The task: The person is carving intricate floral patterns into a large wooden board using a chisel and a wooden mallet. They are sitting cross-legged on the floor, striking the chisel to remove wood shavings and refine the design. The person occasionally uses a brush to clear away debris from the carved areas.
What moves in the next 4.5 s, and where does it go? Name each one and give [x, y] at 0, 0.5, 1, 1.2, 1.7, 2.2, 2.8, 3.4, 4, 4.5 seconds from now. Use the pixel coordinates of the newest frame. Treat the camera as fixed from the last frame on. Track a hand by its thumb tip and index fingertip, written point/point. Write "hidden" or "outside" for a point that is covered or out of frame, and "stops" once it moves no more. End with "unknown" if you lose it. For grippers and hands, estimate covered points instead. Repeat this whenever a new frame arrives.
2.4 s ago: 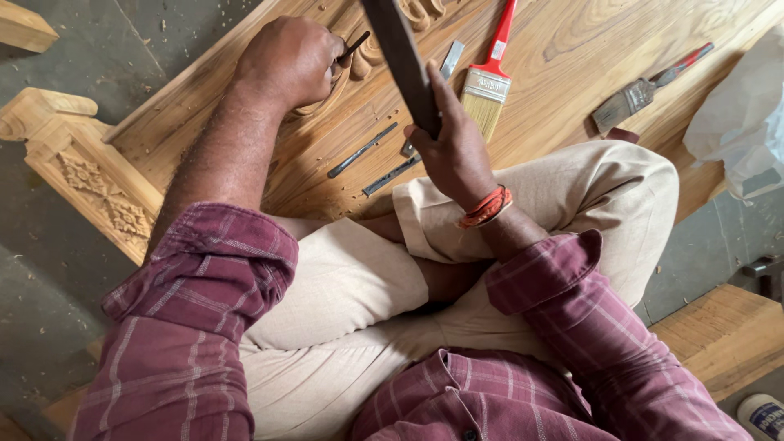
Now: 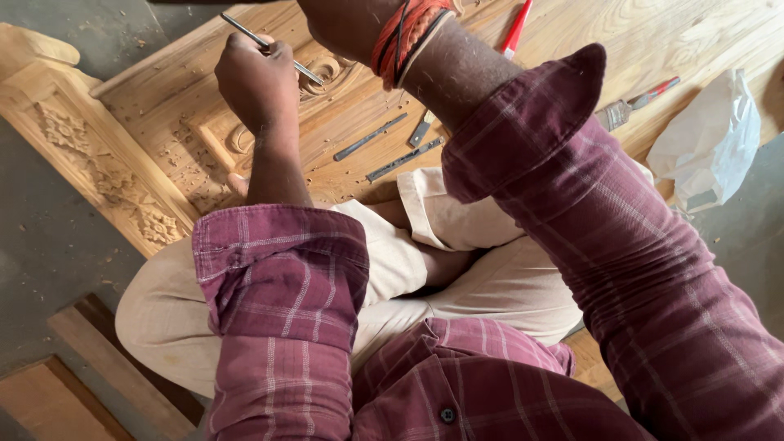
dark wooden mallet stick: hidden hidden [216, 55] [217, 55] [359, 30] [353, 55] [296, 142] [280, 145] [273, 138] [233, 141]
thin metal chisel: [272, 49] [269, 64] [255, 75] [261, 79] [279, 110] [286, 129] [303, 145] [298, 139] [288, 128] [278, 117]
left hand: [275, 42]/[272, 44] [271, 52]/[267, 63] [274, 56]/[268, 74] [267, 61]/[271, 74] [278, 107]/[281, 107] [286, 125]/[268, 111] [299, 120]/[294, 113] [294, 116]/[299, 113] [286, 119]/[281, 111] [277, 115]/[273, 109]

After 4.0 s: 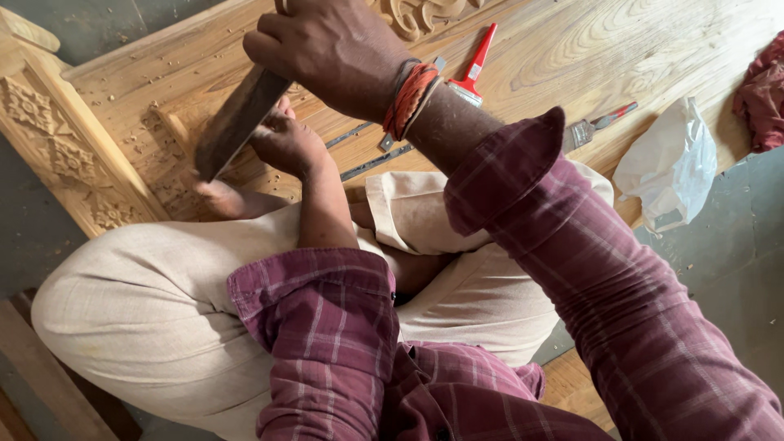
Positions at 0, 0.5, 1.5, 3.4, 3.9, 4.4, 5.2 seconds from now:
dark wooden mallet stick: [249, 108] [208, 104] hidden hidden [359, 29] [478, 39] [478, 55]
thin metal chisel: [269, 114] [261, 103] [264, 90] [294, 57] [294, 58] [281, 26] [284, 18]
left hand: [269, 107]/[264, 99] [260, 101]/[256, 96] [265, 84]/[262, 81] [276, 36]/[278, 40] [289, 34]/[292, 42] [277, 28]/[270, 10] [288, 56]/[284, 43]
right hand: [275, 60]/[289, 54] [265, 46]/[268, 34] unknown

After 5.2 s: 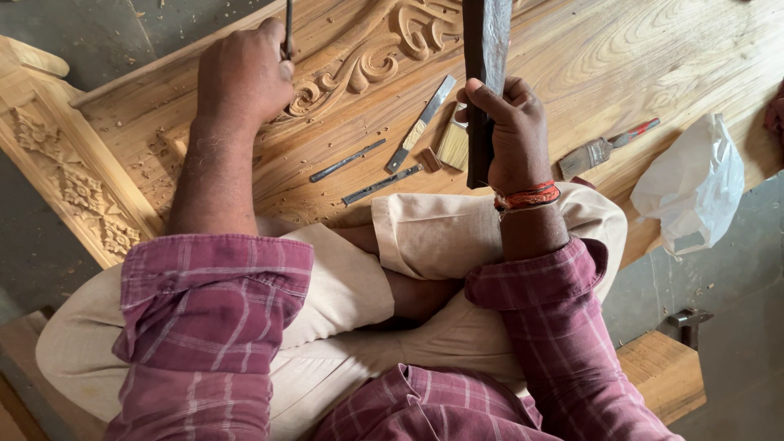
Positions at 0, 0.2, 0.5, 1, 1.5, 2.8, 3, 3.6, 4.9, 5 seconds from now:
dark wooden mallet stick: [486, 67] [480, 69] [482, 73] [407, 90] [406, 101] [407, 143] [404, 142] [469, 113] [496, 93] [530, 83]
thin metal chisel: [289, 31] [331, 74] [321, 58] [348, 54] [366, 79] [370, 122] [365, 128] [313, 34] [279, 75] [315, 81]
left hand: [293, 68]/[289, 55] [326, 77]/[325, 74] [325, 59]/[317, 52] [326, 70]/[333, 63] [334, 81]/[348, 75] [341, 112]/[349, 111] [337, 115]/[342, 116] [302, 46]/[297, 43] [295, 81]/[283, 76] [328, 104]/[316, 91]
right hand: [474, 82]/[479, 82] [470, 82]/[472, 84] [466, 84]/[477, 80] [402, 123]/[428, 85] [385, 149]/[425, 99] [364, 192]/[412, 153] [360, 188]/[411, 142] [434, 135]/[458, 109] [471, 117]/[478, 95] [498, 106]/[502, 90]

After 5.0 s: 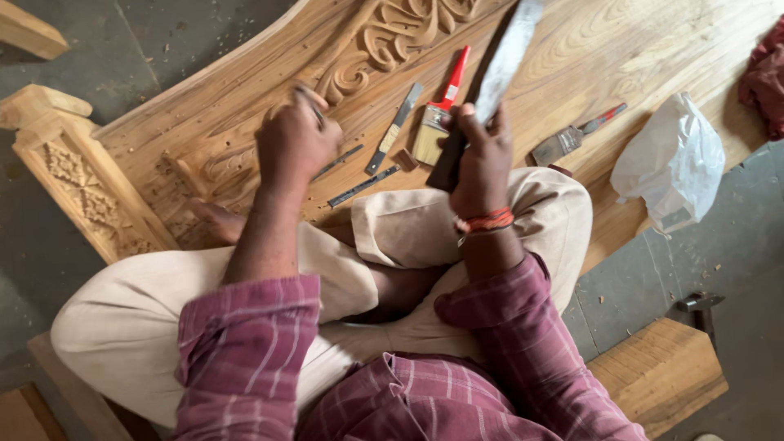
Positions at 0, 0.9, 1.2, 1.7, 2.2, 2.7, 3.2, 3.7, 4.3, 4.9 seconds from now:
dark wooden mallet stick: [490, 88] [527, 94] [503, 91] [326, 89] [212, 90] [337, 76] [396, 66] [406, 62] [336, 69] [294, 86]
thin metal chisel: [312, 110] [352, 172] [364, 189] stops
thin metal chisel: [339, 160] [350, 138] [277, 78] [263, 85] [282, 111] [274, 91] [259, 91] [262, 104] [278, 97] [270, 99]
left hand: [321, 128]/[310, 118] [334, 144]/[327, 143] [291, 93]/[283, 76] [277, 95]/[272, 88] [288, 105]/[273, 92] [278, 99]/[276, 96] [276, 93]/[269, 91] [284, 107]/[274, 101] [284, 99]/[291, 100] [287, 105]/[281, 99]
right hand: [463, 112]/[468, 97] [495, 102]/[509, 90] [475, 112]/[500, 86] [369, 149]/[397, 82] [316, 134]/[288, 79] [377, 138]/[392, 79] [412, 108]/[431, 61] [413, 106]/[432, 60] [366, 135]/[385, 72] [345, 150]/[338, 97]

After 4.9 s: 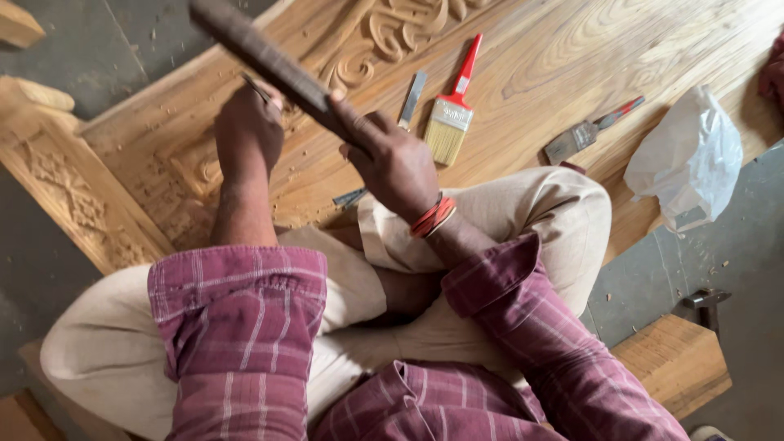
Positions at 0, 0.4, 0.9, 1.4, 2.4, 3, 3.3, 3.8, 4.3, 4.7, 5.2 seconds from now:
dark wooden mallet stick: [300, 88] [289, 85] [319, 78] [558, 51] [512, 87] stops
thin metal chisel: [355, 200] [355, 200] [355, 200] hidden hidden hidden hidden hidden outside outside [37, 29]
thin metal chisel: [260, 91] [254, 93] [279, 106] [307, 133] [362, 184] stops
red-handled paintbrush: [454, 102] [454, 102] [454, 102] [454, 102] [351, 63] [304, 98] [300, 98] [236, 131] [204, 159] [364, 55] [405, 61]
left hand: [276, 97]/[270, 90] [268, 99]/[268, 96] [289, 104]/[284, 102] [373, 161]/[376, 166] outside outside outside outside outside outside outside
right hand: [344, 149]/[338, 93] [337, 151]/[331, 93] [364, 136]/[374, 73] [514, 96]/[534, 97] [357, 53]/[363, 38] [315, 91]/[319, 73] [308, 91]/[314, 70] [251, 129]/[252, 117] [225, 165]/[224, 145] [374, 54]/[382, 26] [402, 84]/[415, 71]

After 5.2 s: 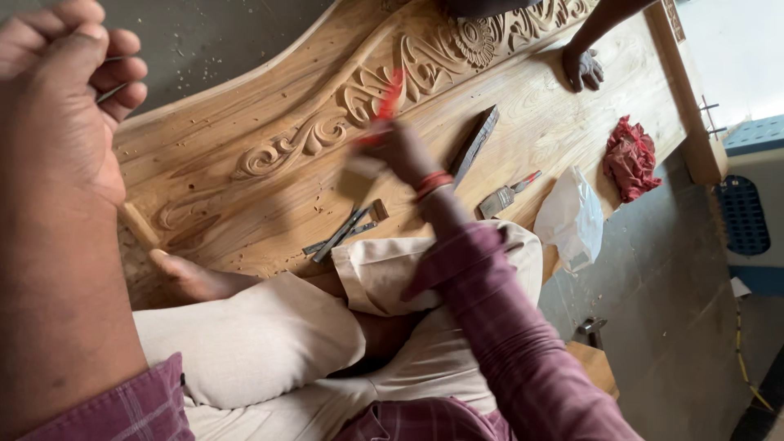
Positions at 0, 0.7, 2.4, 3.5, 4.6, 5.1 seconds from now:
red-handled paintbrush: [374, 137] [415, 157] stops
small brown sandpaper piece: [379, 211] [380, 178] hidden hidden hidden hidden
left hand: [94, 36]/[93, 21] [76, 20]/[85, 34] [73, 31]/[87, 60] [40, 44]/[58, 81] [42, 40]/[66, 81] unknown
right hand: [355, 152]/[364, 142] [369, 181]/[387, 177] [259, 159]/[259, 166] [252, 159]/[252, 162] [265, 155]/[274, 162] [276, 140]/[285, 145]

